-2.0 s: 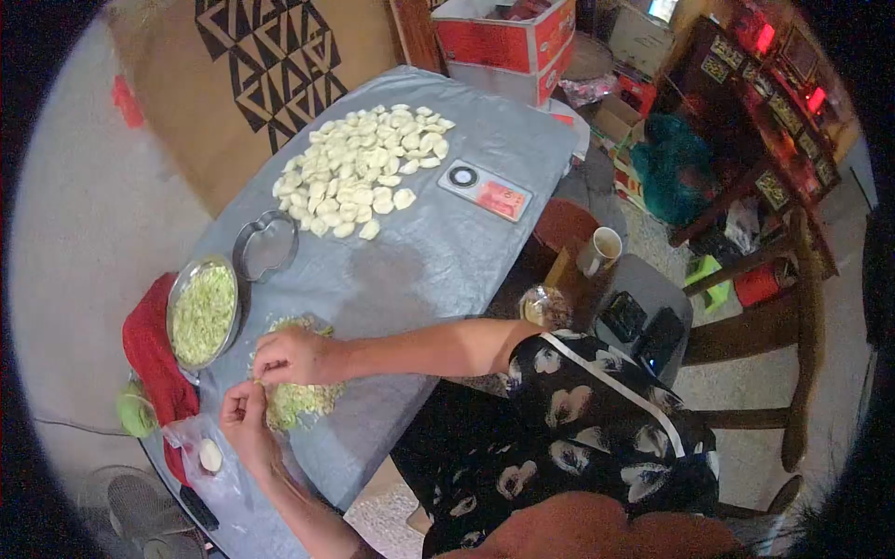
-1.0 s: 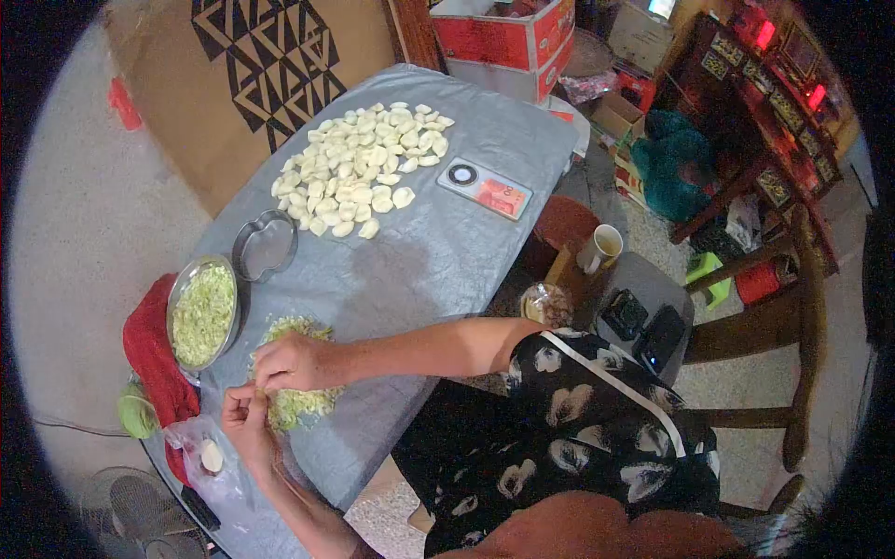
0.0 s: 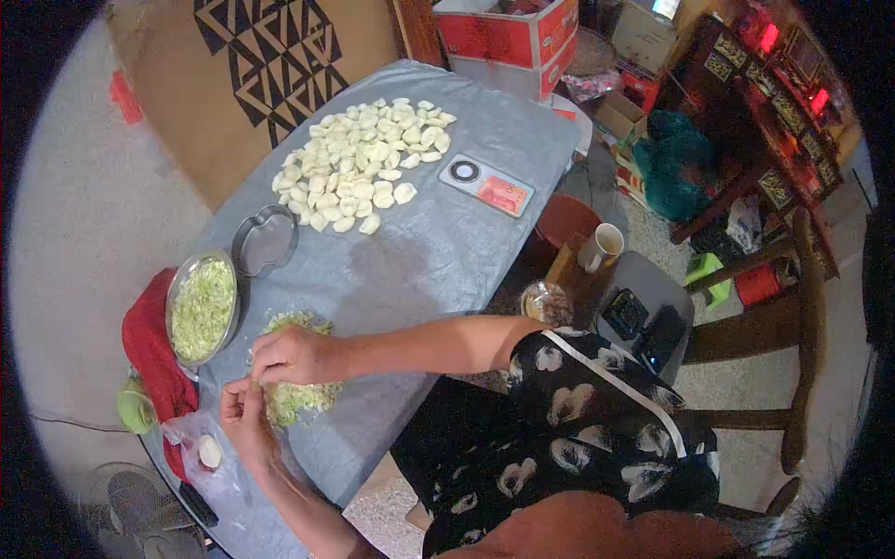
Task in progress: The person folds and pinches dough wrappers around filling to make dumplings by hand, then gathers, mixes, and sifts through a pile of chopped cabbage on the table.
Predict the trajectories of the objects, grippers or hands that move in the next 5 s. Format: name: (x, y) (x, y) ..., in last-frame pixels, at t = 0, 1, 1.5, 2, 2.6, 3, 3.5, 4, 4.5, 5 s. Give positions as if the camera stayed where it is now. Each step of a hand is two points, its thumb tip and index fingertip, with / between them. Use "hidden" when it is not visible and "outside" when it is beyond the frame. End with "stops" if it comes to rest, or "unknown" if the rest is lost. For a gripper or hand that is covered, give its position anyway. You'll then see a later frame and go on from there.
pile of chopped cabbage: (298, 390) (298, 390) (298, 390) (298, 390) (298, 390) (291, 376) (283, 383) (279, 391) (288, 375) (290, 370)
left hand: (254, 385)/(252, 387) (268, 395)/(263, 392) (268, 390)/(264, 388) (243, 392)/(240, 389) (243, 396)/(239, 392) (262, 372)/(250, 358) (261, 391)/(249, 369) (236, 391)/(235, 374) (279, 398)/(258, 375) (257, 392)/(250, 383)
right hand: (268, 386)/(266, 380) (274, 387)/(267, 384) (275, 384)/(267, 379) (268, 340)/(263, 334) (291, 300)/(288, 297) (250, 340)/(252, 337) (259, 350)/(255, 347) (310, 392)/(269, 374) (267, 340)/(257, 327) (278, 311)/(274, 304)

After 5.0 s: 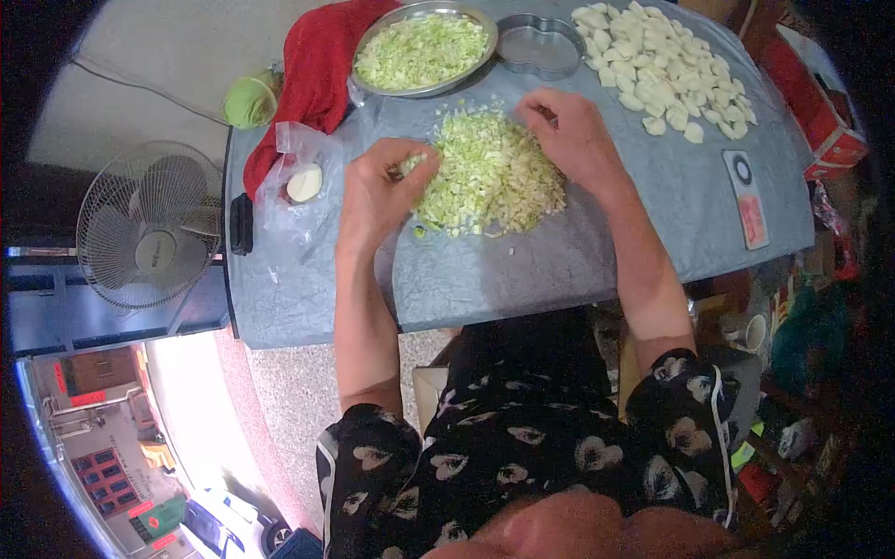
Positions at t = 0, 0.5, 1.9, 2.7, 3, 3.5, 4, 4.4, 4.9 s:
pile of chopped cabbage: (487, 173) (476, 174) (472, 188) (454, 179) (461, 178) (462, 178) (484, 174) (470, 192) (469, 191)
left hand: (430, 166)/(427, 151) (414, 143)/(422, 117) (455, 167)/(451, 163) (409, 183)/(400, 164) (440, 215)/(428, 167) (428, 167)/(416, 155) (429, 156)/(422, 149) (403, 139)/(402, 133) (420, 140)/(414, 134)
right hand: (528, 112)/(525, 103) (507, 164)/(511, 150) (469, 161)/(473, 152) (491, 206)/(475, 181) (484, 166)/(470, 146) (487, 186)/(473, 167) (510, 105)/(500, 89) (452, 159)/(437, 147) (511, 142)/(514, 115)

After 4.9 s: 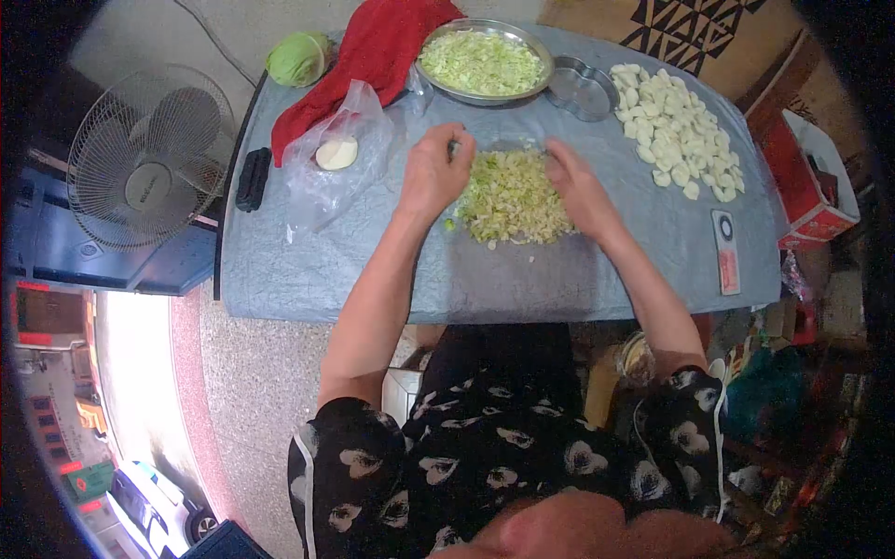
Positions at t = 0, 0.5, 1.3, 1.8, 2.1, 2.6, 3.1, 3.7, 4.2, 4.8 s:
pile of chopped cabbage: (513, 196) (505, 198) (532, 192) (532, 192) (532, 192) (532, 192) (534, 189) (553, 186) stops
left hand: (473, 140)/(464, 134) (466, 127)/(468, 123) (463, 158)/(459, 153) (502, 156)/(502, 155) (505, 159)/(503, 159) (486, 147)/(484, 141) (492, 176)/(492, 164) (483, 167)/(485, 156) (503, 147)/(505, 147) (516, 165)/(513, 155)
right hand: (549, 164)/(552, 143) (504, 187)/(501, 161) (545, 146)/(541, 137) (523, 162)/(525, 152) (522, 161)/(525, 155) (530, 160)/(529, 152) (526, 177)/(529, 169) (543, 159)/(545, 154) (529, 169)/(532, 156) (531, 163)/(533, 156)

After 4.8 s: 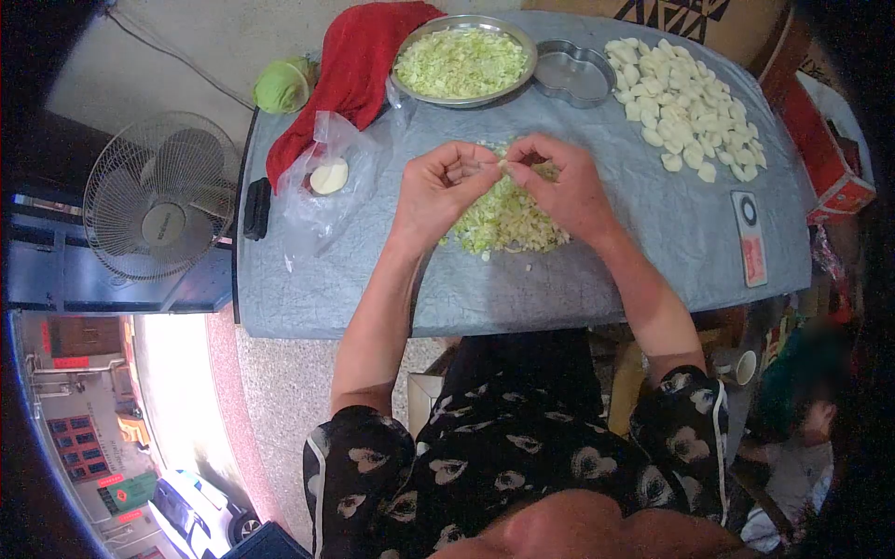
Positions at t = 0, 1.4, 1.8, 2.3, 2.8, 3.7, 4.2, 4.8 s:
pile of chopped cabbage: (503, 208) (503, 208) (478, 216) (488, 216) (474, 213) (490, 207) (501, 205) (506, 203)
left hand: (496, 172)/(492, 162) (478, 172)/(474, 157) (442, 167)/(453, 154) (460, 170)/(481, 154) (429, 156)/(441, 147) (423, 143)/(427, 144) (450, 137)/(468, 129) (481, 190)/(484, 170)
right hand: (512, 168)/(515, 160) (548, 131)/(547, 128) (469, 224)/(468, 178) (530, 163)/(529, 137) (512, 208)/(523, 166) (535, 158)/(522, 130) (524, 141)/(508, 132) (527, 176)/(523, 159)

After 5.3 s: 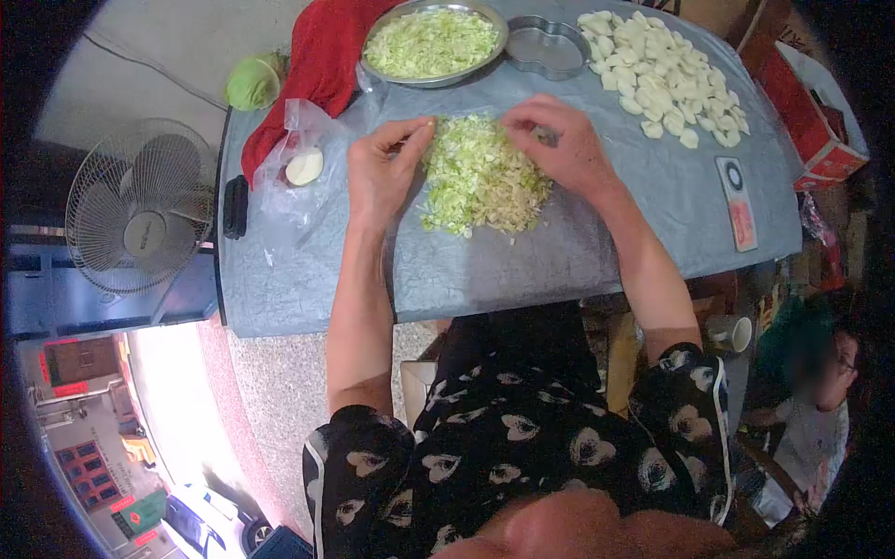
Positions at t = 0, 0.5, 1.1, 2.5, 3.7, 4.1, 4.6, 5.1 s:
left hand: (427, 132)/(426, 122) (421, 126)/(419, 114) (419, 130)/(421, 124) (453, 143)/(447, 135) (475, 145)/(475, 136) (482, 150)/(486, 135) (482, 164)/(479, 156) (490, 161)/(477, 159)
right hand: (511, 138)/(510, 124) (500, 165)/(496, 149) (519, 128)/(516, 121) (511, 148)/(508, 134) (499, 148)/(494, 145) (498, 143)/(495, 137) (494, 154)/(491, 151) (491, 159)/(486, 154)

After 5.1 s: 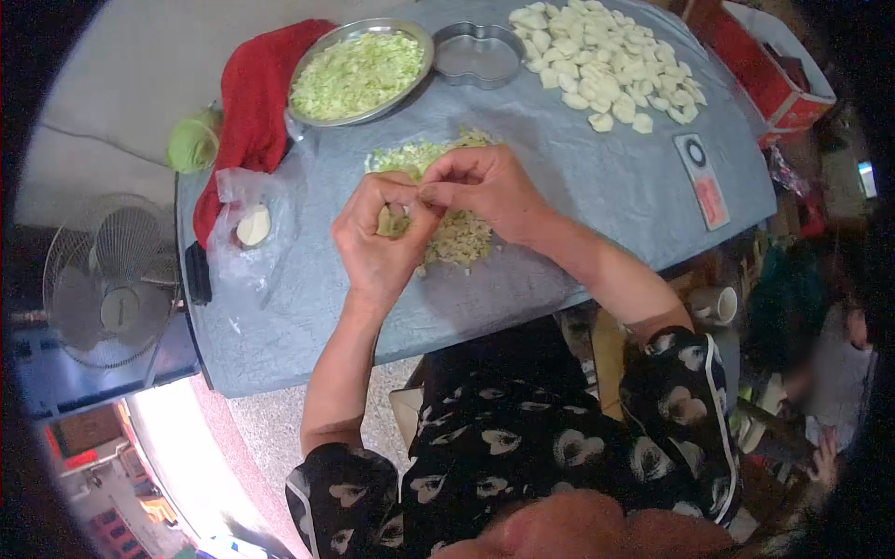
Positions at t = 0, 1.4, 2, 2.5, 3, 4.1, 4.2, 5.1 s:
pile of chopped cabbage: (447, 219) (447, 219) (408, 236) (416, 230) (410, 222) (424, 210) (418, 213) (416, 213)
left hand: (427, 199)/(412, 201) (510, 556)/outside (685, 504)/(715, 469) (353, 174)/(355, 162) (380, 169)/(377, 154) (345, 153)/(351, 144) (344, 153)/(350, 146) (324, 144)/(340, 142)
right hand: (426, 197)/(421, 191) (483, 107)/(474, 102) (426, 204)/(409, 157) (434, 194)/(431, 177) (421, 219)/(417, 174) (456, 148)/(452, 132) (442, 170)/(438, 148) (467, 180)/(455, 160)

